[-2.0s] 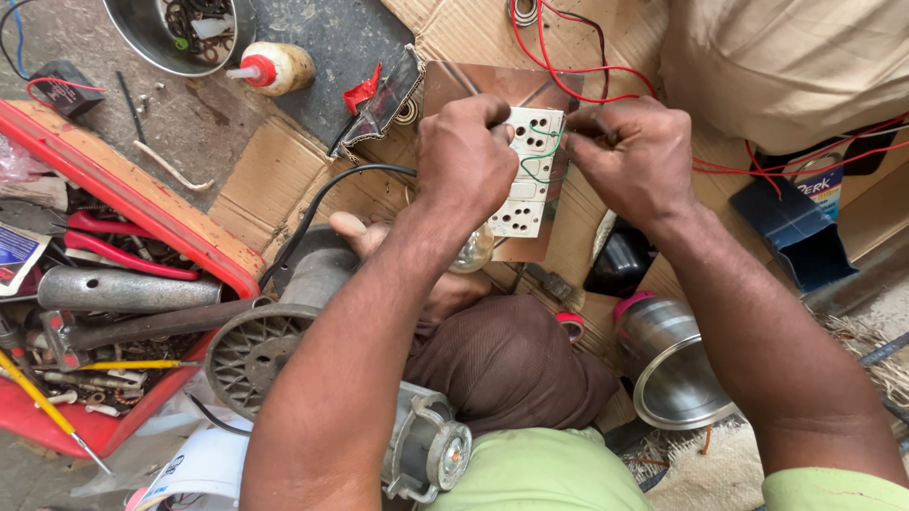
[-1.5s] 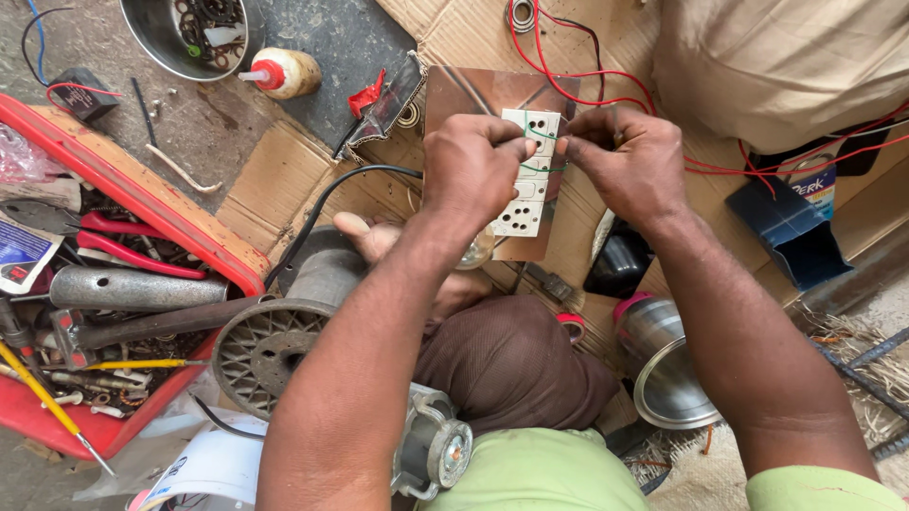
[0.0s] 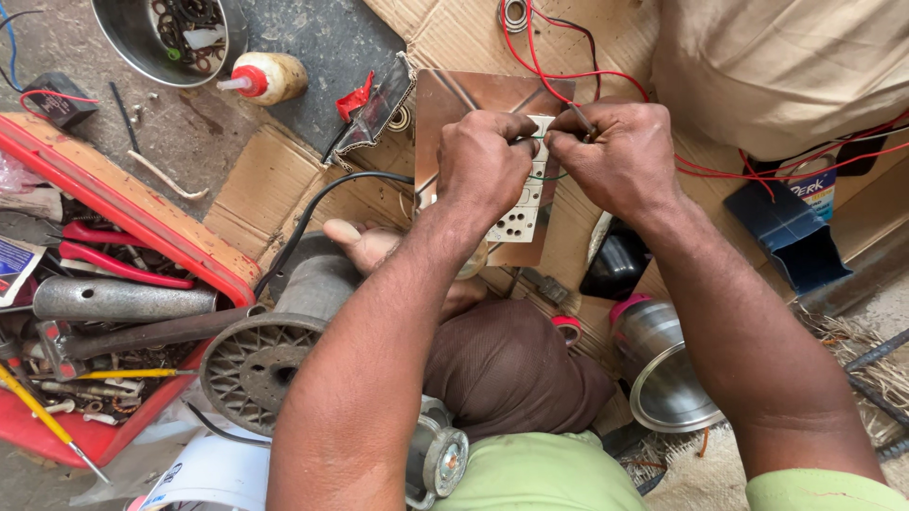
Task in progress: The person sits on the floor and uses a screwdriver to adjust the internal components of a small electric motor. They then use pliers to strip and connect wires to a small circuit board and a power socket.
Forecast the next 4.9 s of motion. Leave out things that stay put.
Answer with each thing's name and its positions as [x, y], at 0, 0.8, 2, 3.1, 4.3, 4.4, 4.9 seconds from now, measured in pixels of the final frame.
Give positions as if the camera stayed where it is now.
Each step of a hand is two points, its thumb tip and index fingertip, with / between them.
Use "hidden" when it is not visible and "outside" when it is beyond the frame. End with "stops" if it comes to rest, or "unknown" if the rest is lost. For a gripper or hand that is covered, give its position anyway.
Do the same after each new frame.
small circuit board with green wires: [545, 142] [574, 132] [577, 132] [599, 151] [620, 156] [619, 155] [623, 163]
yellow-handled screwdriver: [584, 124] [595, 197] [608, 164] [618, 214] [660, 208] [658, 209] [662, 217]
left hand: [532, 142]/[532, 121] [519, 134]/[517, 123] [519, 135]/[515, 128] [519, 135]/[514, 125] [527, 127]/[531, 112] [530, 124]/[534, 112] [547, 142]/[540, 137]
right hand: [555, 134]/[557, 125] [579, 166]/[568, 147] [563, 146]/[570, 138] [603, 178]/[607, 175] [628, 181]/[634, 176] [627, 180]/[631, 176] [634, 185]/[639, 179]

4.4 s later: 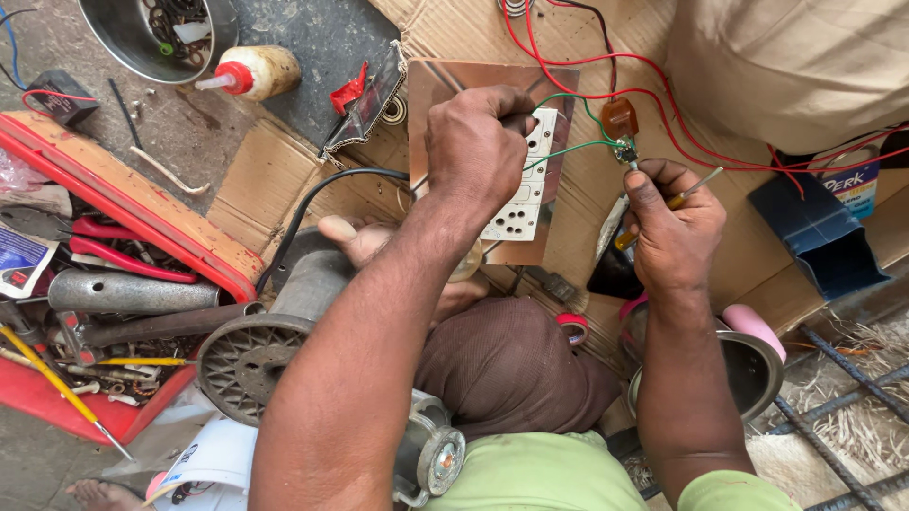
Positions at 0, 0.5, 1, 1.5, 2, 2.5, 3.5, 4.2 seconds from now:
small circuit board with green wires: [625, 149] [630, 157] [637, 187] [627, 214] [614, 219] [628, 216] [541, 479] [519, 450]
yellow-handled screwdriver: [668, 207] [671, 216] [677, 257] [669, 278] [665, 284] [660, 290] [605, 495] [580, 473]
left hand: [528, 116]/[532, 103] [542, 138]/[535, 132] [620, 247]/[607, 222] [559, 214]/[563, 217] [582, 250]/[574, 232] [571, 275]/[568, 261] outside/[531, 490] outside/[506, 470]
right hand: [634, 176]/[639, 171] [641, 182]/[647, 175] [641, 218]/[651, 211] [633, 241]/[645, 235] [623, 248]/[649, 243] [636, 251]/[676, 239] [580, 482]/[597, 453] [571, 443]/[554, 430]

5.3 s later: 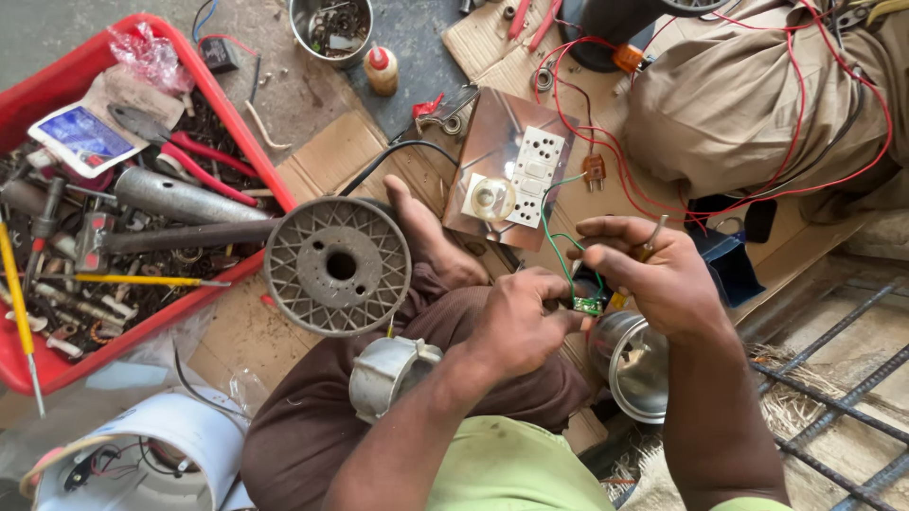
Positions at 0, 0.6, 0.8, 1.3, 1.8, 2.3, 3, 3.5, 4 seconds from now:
small circuit board with green wires: [587, 305] [594, 242] [591, 213] [592, 180] [580, 171] [584, 171] [580, 163] stops
yellow-handled screwdriver: [638, 260] [652, 250] [659, 220] [651, 176] [637, 167] [630, 162] [622, 156] stops
left hand: [586, 321]/[580, 291] [580, 215]/[579, 201] [576, 190]/[577, 176] [576, 145]/[576, 136] [551, 137]/[548, 136] [537, 142]/[533, 146] [533, 151]/[534, 151] [528, 148]/[526, 148] [527, 153]/[525, 154]
right hand: [605, 250]/[590, 232] [614, 245]/[600, 233] [629, 199]/[618, 194] [625, 155]/[622, 157] [614, 145]/[611, 147] [603, 142]/[600, 146] [591, 139]/[590, 144] [593, 143]/[597, 149] [585, 138]/[590, 143]

